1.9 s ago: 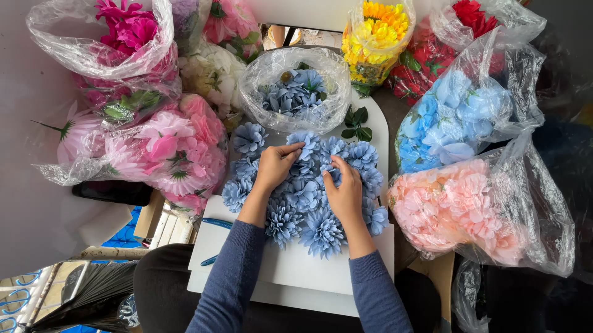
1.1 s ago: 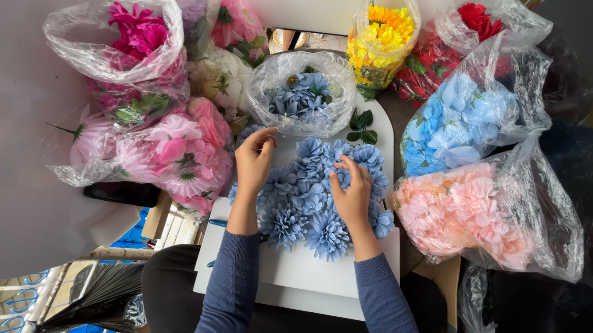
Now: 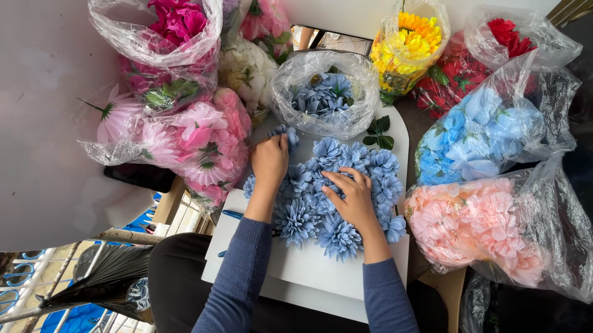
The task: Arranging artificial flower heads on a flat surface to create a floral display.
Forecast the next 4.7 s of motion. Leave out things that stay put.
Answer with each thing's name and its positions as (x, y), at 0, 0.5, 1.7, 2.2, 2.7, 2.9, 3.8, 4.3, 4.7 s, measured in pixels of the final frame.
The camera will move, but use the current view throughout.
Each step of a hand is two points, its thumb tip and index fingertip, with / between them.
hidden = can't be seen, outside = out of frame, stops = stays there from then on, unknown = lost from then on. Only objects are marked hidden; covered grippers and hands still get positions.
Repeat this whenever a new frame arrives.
blue ruffled flower head: (284, 138) (282, 139) (282, 139) (273, 131) (275, 138) stops
blue flower head with green base: hidden hidden hidden hidden (333, 102) (329, 97) (332, 103) (324, 111) (323, 112)
left hand: (283, 138)/(280, 140) (277, 139)/(272, 134) (287, 131)/(277, 114) (288, 138)/(287, 129) (334, 112)/(338, 100) (335, 102)/(340, 86) (328, 111)/(332, 102) (311, 132)/(314, 119) (315, 141)/(321, 129)
right hand: (323, 187)/(321, 173) (323, 187)/(321, 174) (329, 183)/(325, 173) (377, 165)/(373, 158) (346, 165)/(344, 147) (339, 161)/(339, 146) (349, 161)/(347, 153) (351, 155)/(351, 140) (347, 157)/(346, 144)

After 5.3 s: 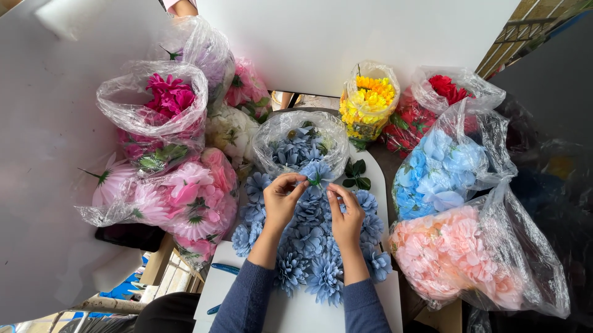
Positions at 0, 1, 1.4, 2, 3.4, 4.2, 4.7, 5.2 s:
blue flower head with green base: (316, 176) (312, 186) (304, 195) (281, 191) (289, 188) stops
left hand: (310, 183)/(305, 178) (299, 176)/(311, 169) (302, 196)/(304, 183) (283, 188)/(277, 185) (283, 227)/(275, 219) (283, 195)/(276, 194) (259, 179)/(265, 173) (263, 197)/(269, 195)
right hand: (330, 191)/(329, 184) (342, 189)/(341, 189) (324, 192)/(322, 193) (342, 190)/(339, 189) (403, 196)/(401, 192) (396, 196)/(396, 192) (366, 209)/(365, 203) (379, 211)/(375, 206)

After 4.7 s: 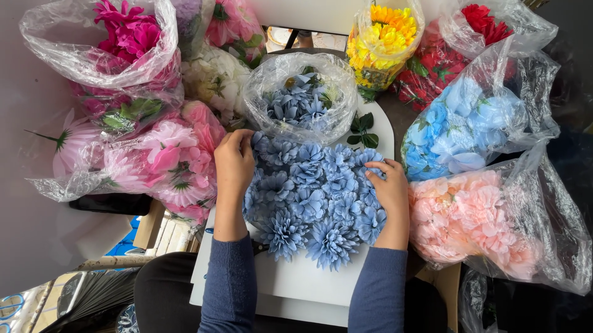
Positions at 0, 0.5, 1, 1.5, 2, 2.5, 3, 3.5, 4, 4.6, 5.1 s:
left hand: (247, 141)/(253, 134) (253, 160)/(260, 157) (249, 171)/(257, 159) (262, 161)/(265, 158) (291, 175)/(280, 172) (301, 175)/(292, 172) (280, 172)/(281, 166) (279, 168)/(277, 164) (280, 149)/(281, 146) (278, 148)/(280, 147) (324, 182)/(336, 170)
right hand: (367, 171)/(366, 164) (380, 173)/(377, 166) (380, 171)/(376, 165) (385, 167)/(385, 148) (373, 165)/(375, 150) (374, 161)/(375, 152) (345, 183)/(352, 174) (338, 181)/(347, 177) (331, 177)/(336, 178) (324, 178)/(334, 173) (360, 164)/(347, 154)

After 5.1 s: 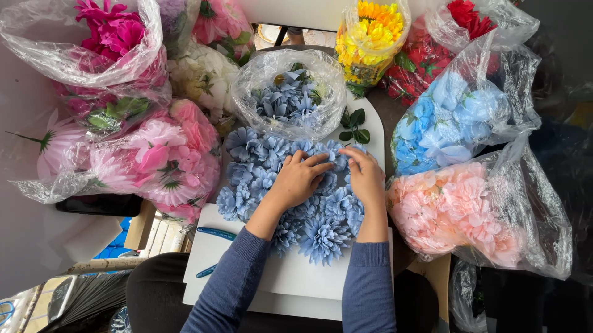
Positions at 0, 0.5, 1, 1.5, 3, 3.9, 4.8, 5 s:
left hand: (317, 177)/(329, 165) (318, 167)/(323, 154) (326, 170)/(329, 165) (322, 155)/(329, 154) (284, 148)/(290, 143) (285, 238)/(273, 230) (288, 229)/(275, 216) (283, 235)/(273, 221)
right hand: (352, 159)/(339, 149) (346, 168)/(338, 162) (357, 168)/(356, 158) (359, 168)/(355, 160) (357, 169)/(355, 162) (348, 238)/(348, 228) (348, 237)/(350, 223) (347, 248)/(348, 228)

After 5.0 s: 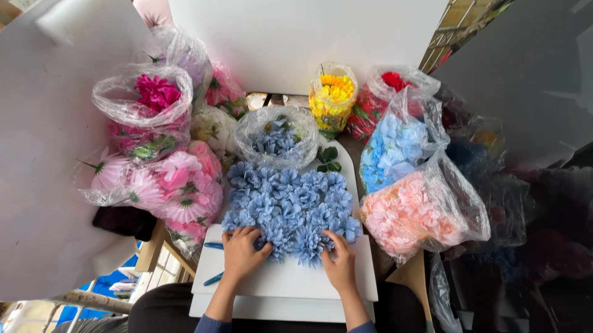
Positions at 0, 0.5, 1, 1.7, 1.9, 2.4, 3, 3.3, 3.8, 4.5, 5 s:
blue spiky dahlia head: (275, 241) (275, 241) (275, 241) (275, 241) (275, 241) (275, 241) (272, 239) (268, 228) (325, 177) (321, 186) (320, 183)
left hand: (270, 244)/(261, 234) (268, 250)/(260, 244) (264, 252)/(267, 237) (270, 248)/(268, 231) (270, 248)/(268, 236) (269, 244)/(266, 241) (266, 243)/(263, 239) (261, 234)/(258, 229) (317, 178)/(313, 178) (319, 187)/(313, 188) (314, 185)/(308, 188)
right hand: (324, 251)/(323, 232) (320, 249)/(322, 230) (322, 239)/(320, 231) (306, 254)/(318, 232) (304, 257)/(314, 231) (298, 261)/(309, 230) (306, 248)/(316, 228) (320, 240)/(324, 229) (350, 233)/(356, 224) (316, 214)/(321, 207) (316, 216)/(322, 214)

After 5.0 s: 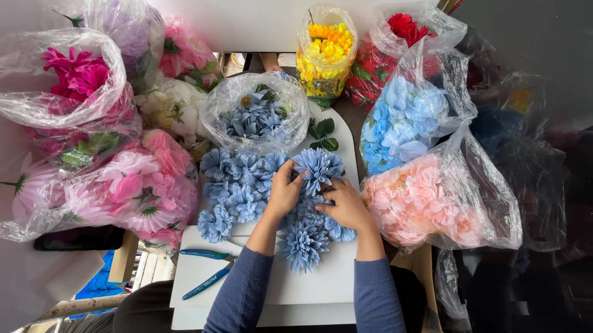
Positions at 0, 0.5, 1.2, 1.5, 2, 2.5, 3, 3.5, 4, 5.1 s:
blue spiky dahlia head: (317, 170) (322, 184) (321, 197) (320, 198) (312, 203) stops
blue layered flower head: (340, 191) (353, 167) (350, 165) (349, 164) (317, 172) (304, 166) (303, 170) (239, 219) (218, 220) (271, 244)
left hand: (310, 173)/(304, 177) (310, 188)/(305, 186) (304, 203)/(308, 199) (301, 204)/(309, 200) (322, 185)/(314, 165) (298, 174)/(301, 167) (294, 177)/(299, 169) (234, 230)/(241, 220) (219, 225)/(221, 217) (259, 244)/(268, 235)
right hand: (316, 209)/(323, 205) (359, 167)/(356, 167) (353, 164)/(350, 164) (351, 164)/(349, 167) (322, 176)/(328, 179) (323, 174)/(322, 174) (312, 185)/(310, 188) (308, 192)/(305, 193) (300, 196)/(297, 197) (315, 215)/(310, 213)

